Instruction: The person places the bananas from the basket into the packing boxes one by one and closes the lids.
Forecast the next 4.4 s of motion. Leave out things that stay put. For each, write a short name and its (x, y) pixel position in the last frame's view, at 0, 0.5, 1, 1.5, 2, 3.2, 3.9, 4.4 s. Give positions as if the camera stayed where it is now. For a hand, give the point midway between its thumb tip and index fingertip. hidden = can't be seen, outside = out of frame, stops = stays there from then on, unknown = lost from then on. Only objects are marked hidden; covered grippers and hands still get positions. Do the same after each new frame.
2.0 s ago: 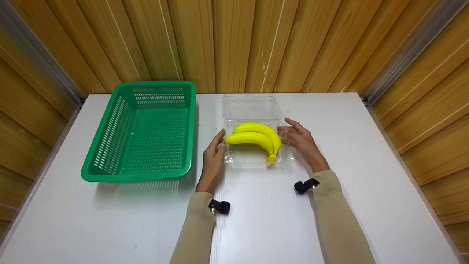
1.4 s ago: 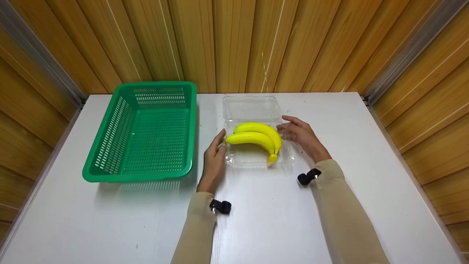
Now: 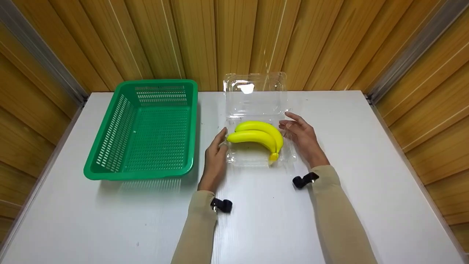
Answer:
clear plastic clamshell box: (257, 125) (259, 125) (259, 128) (260, 131) (260, 140) stops
right hand: (290, 120) (290, 122) (290, 123) (290, 124) (290, 124) (290, 125) (294, 124) (300, 135)

